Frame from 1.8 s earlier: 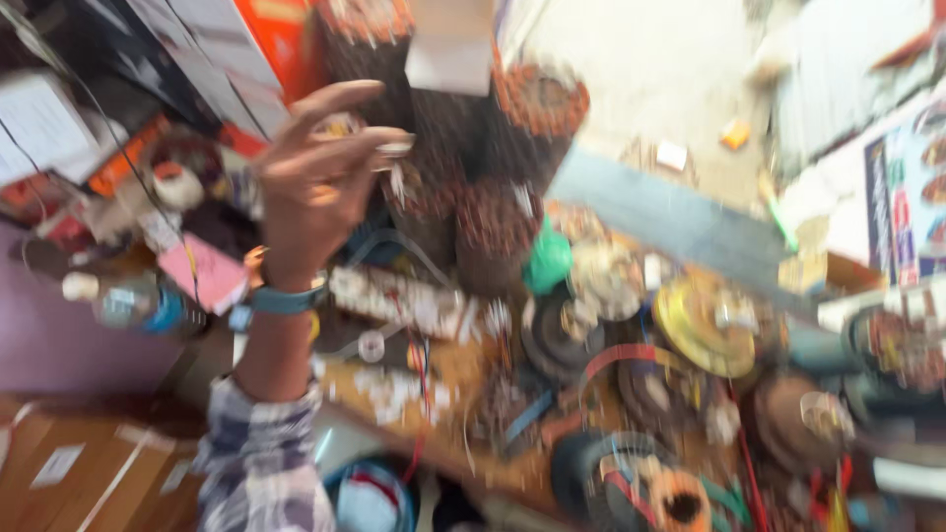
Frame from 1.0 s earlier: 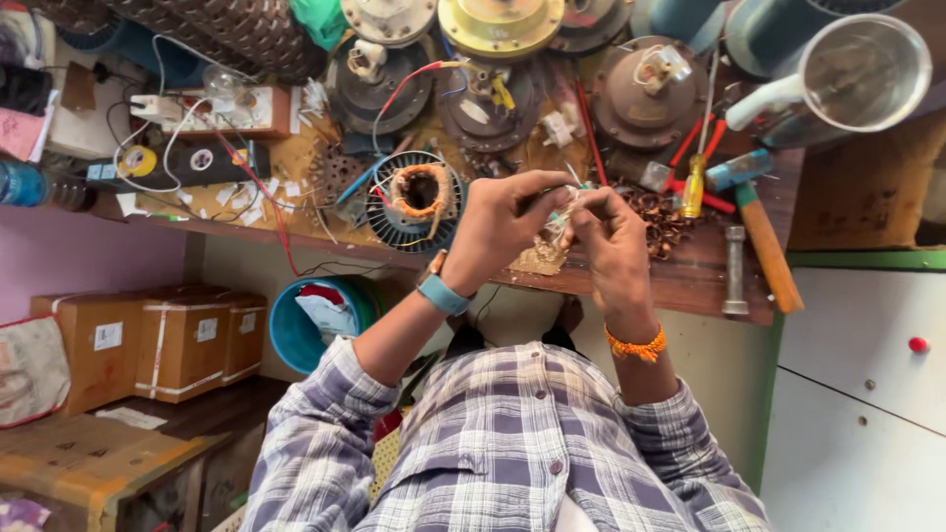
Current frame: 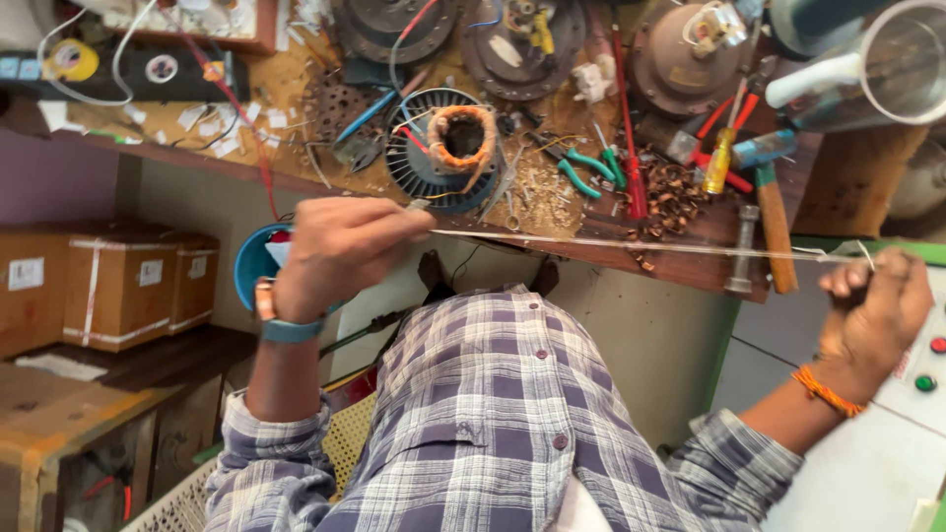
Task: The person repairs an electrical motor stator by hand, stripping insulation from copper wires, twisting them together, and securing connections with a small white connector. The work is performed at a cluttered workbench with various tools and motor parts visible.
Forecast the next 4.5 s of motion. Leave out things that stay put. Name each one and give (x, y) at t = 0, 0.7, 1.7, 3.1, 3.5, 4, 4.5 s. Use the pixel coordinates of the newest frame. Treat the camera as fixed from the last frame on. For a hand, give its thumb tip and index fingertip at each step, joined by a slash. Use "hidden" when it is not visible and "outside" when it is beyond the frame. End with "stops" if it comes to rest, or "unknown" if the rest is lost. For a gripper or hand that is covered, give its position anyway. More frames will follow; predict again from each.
white binding thread: (636, 245) (543, 267) (610, 244) (623, 247) (583, 255) (572, 258) (568, 254)
left hand: (414, 238)/(430, 228) (534, 264)/(535, 254) (480, 208)/(464, 198) (461, 189)/(459, 186) (460, 182)/(455, 182) (463, 183)/(461, 180) (459, 208)/(443, 181)
right hand: (885, 256)/(868, 275) (537, 270)/(534, 240) (666, 232)/(659, 233) (698, 236)/(689, 240) (618, 249)/(615, 251) (607, 259)/(604, 254) (604, 244)/(602, 245)

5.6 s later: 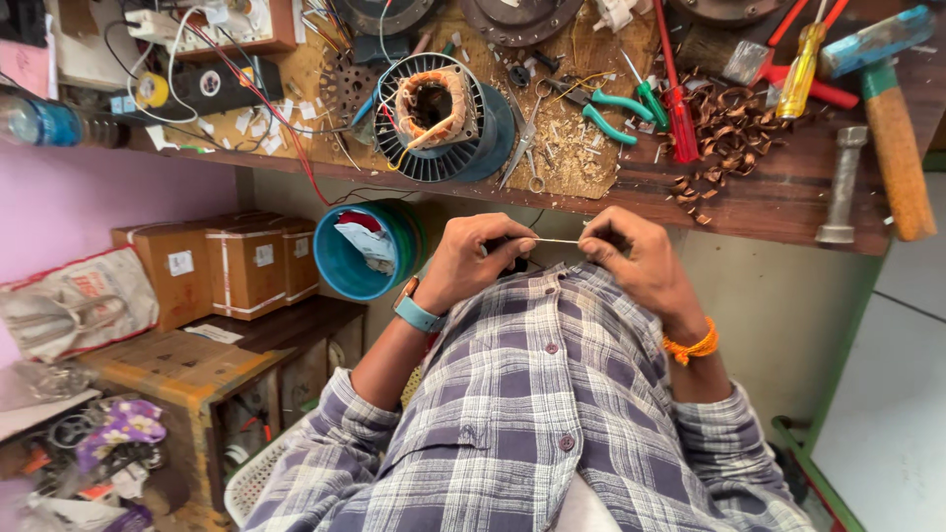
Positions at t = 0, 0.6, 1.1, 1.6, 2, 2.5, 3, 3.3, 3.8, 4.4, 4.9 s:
white binding thread: (559, 241) (515, 258) (512, 255) (509, 236) (518, 232) (595, 165) (519, 234) (529, 234) (554, 233) (513, 240) (555, 240)
small copper-wound motor stator: (436, 108) (436, 108) (436, 108) (436, 108) (436, 108) (436, 108) (436, 108) (436, 108) (436, 108) (436, 108) (452, 119)
left hand: (531, 247)/(531, 240) (513, 269)/(515, 258) (512, 262)/(501, 271) (499, 234)/(502, 246) (505, 234)/(503, 237) (437, 175)/(429, 166) (514, 240)/(514, 227) (514, 241)/(515, 232) (526, 247)/(521, 244) (487, 245)/(480, 232) (469, 165)/(485, 70)
right hand: (580, 244)/(586, 238) (518, 268)/(516, 244) (522, 264)/(520, 252) (521, 245)/(525, 233) (535, 237)/(536, 229) (593, 161)/(587, 168) (544, 233)/(544, 231) (549, 236)/(548, 234) (567, 236)/(564, 208) (528, 251)/(528, 242) (583, 231)/(579, 233)

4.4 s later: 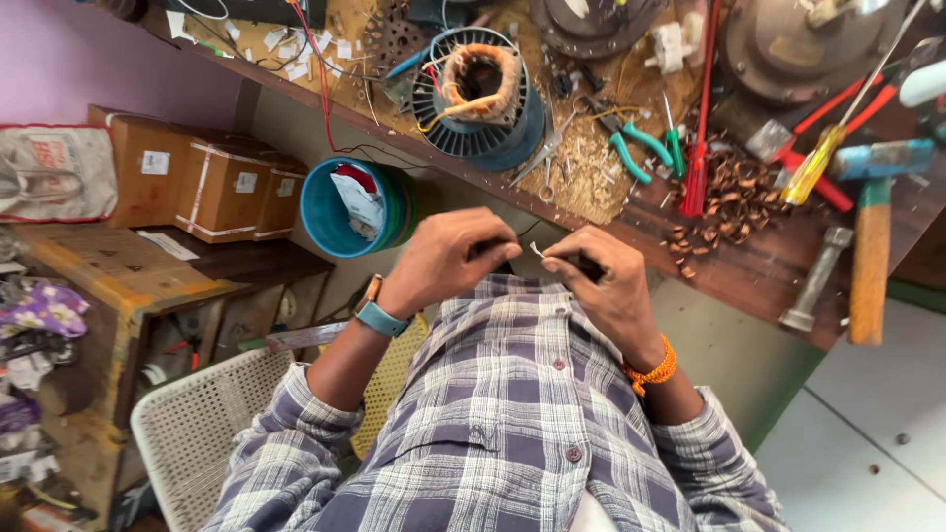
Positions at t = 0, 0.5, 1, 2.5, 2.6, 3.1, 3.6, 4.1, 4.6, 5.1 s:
white binding thread: (537, 251) (578, 259) (565, 271) (562, 242) (566, 242) (569, 236) (571, 220) (578, 219) (566, 196) (564, 191)
small copper-wound motor stator: (480, 83) (513, 118) (464, 92) (429, 98) (430, 97) (452, 116) (464, 121) (457, 115) (460, 110) (454, 105)
left hand: (514, 251)/(508, 237) (505, 168)/(557, 78) (415, 153)/(396, 63) (438, 149)/(382, 37) (440, 148)/(385, 42) (480, 170)/(433, 88) (479, 170)/(472, 120) (481, 170)/(470, 154) (490, 171)/(472, 157) (518, 170)/(504, 139)
right hand: (550, 265)/(552, 256) (607, 256)/(603, 257) (629, 248)/(626, 247) (610, 220)/(614, 215) (607, 220)/(610, 215) (606, 211)/(608, 209) (604, 200)/(605, 199) (610, 197)/(610, 198) (599, 183)/(597, 184) (591, 173)/(588, 178)

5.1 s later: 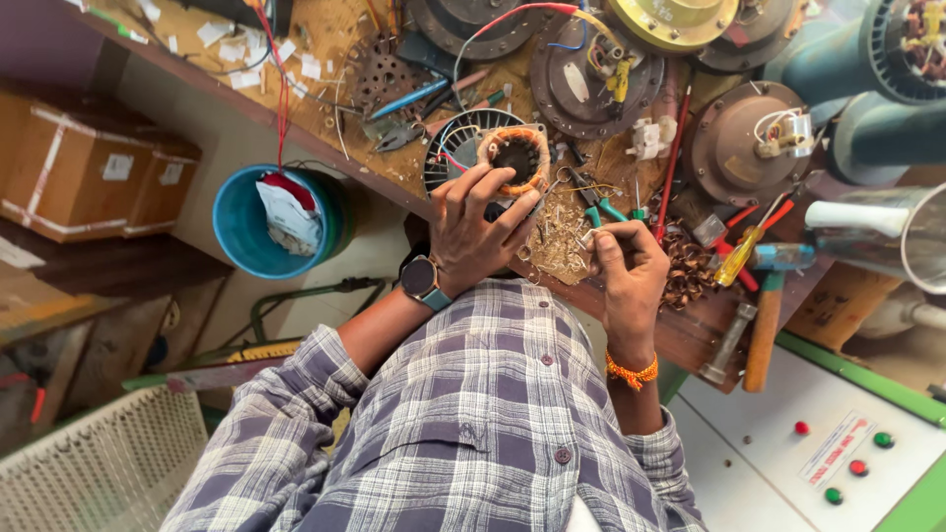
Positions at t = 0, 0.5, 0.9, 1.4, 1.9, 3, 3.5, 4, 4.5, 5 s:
white binding thread: (573, 244) (564, 226) (565, 221) (573, 225) (574, 225) (607, 219) (605, 226) (610, 228) (599, 239) (536, 171)
small copper-wound motor stator: (513, 160) (508, 160) (524, 158) (474, 148) (474, 148) (474, 148) (474, 148) (474, 148) (451, 161) (442, 156)
left hand: (534, 218)/(536, 192) (502, 203)/(522, 182) (508, 210)/(540, 172) (497, 215)/(489, 196) (482, 208)/(482, 190) (505, 211)/(509, 190) (467, 211)/(482, 208) (468, 200)/(468, 187) (459, 202)/(453, 189) (462, 192)/(445, 190)
right hand: (602, 233)/(597, 236) (589, 208)/(586, 209) (586, 187)/(587, 177) (610, 186)/(606, 179) (610, 192)/(604, 185) (624, 186)/(616, 180) (627, 184)/(619, 178) (634, 185)/(627, 178) (643, 180)/(640, 172) (502, 162)/(496, 149)

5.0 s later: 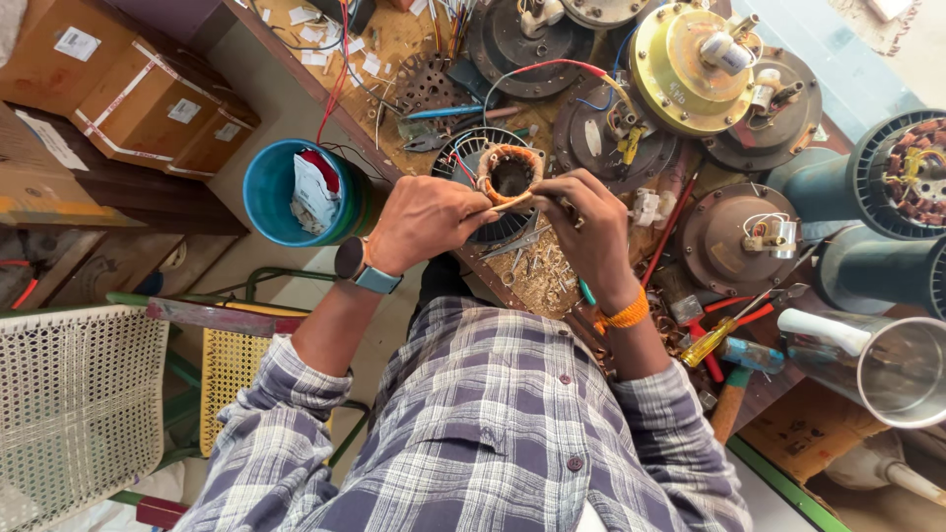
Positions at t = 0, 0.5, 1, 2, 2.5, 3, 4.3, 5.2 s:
white binding thread: (569, 217) (556, 214) (559, 213) (563, 211) (561, 206) (561, 209) (576, 272) (590, 310)
small copper-wound motor stator: (510, 174) (490, 173) (483, 173) (484, 175) (475, 174) (470, 172) (491, 171) (543, 178)
left hand: (496, 218)/(479, 213) (479, 207)/(473, 191) (485, 185)/(475, 174) (494, 215)/(488, 199) (492, 225)/(487, 212) (488, 212)/(489, 186) (484, 209)/(485, 192) (520, 222)/(515, 211)
right hand: (540, 201)/(539, 188) (527, 201)/(528, 192) (529, 201)/(531, 195) (528, 205)/(530, 195) (530, 214)/(528, 197) (531, 211)/(525, 199) (613, 251)/(605, 239) (673, 295)/(673, 295)

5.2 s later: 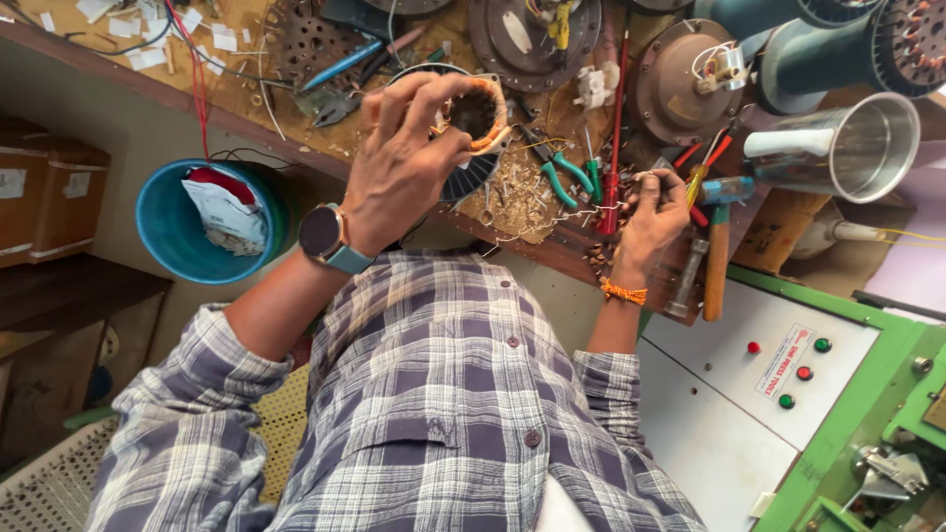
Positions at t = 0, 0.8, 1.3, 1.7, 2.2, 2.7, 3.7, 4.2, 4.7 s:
white binding thread: (569, 219) (571, 221) (542, 290) (519, 344) (492, 410) (570, 296) (594, 188) (567, 191) (553, 160)
small copper-wound motor stator: (470, 115) (484, 131) (498, 115) (506, 118) (519, 130) (507, 130) (484, 115) (490, 117) (499, 113)
left hand: (465, 161)/(454, 152) (471, 176)/(458, 155) (481, 162)/(478, 135) (487, 164)/(483, 143) (502, 174)/(498, 150) (485, 175)/(486, 154) (460, 109)/(456, 107) (470, 113)/(466, 115) (478, 121)/(475, 114)
right hand: (648, 174)/(648, 173) (642, 194)/(642, 191) unknown

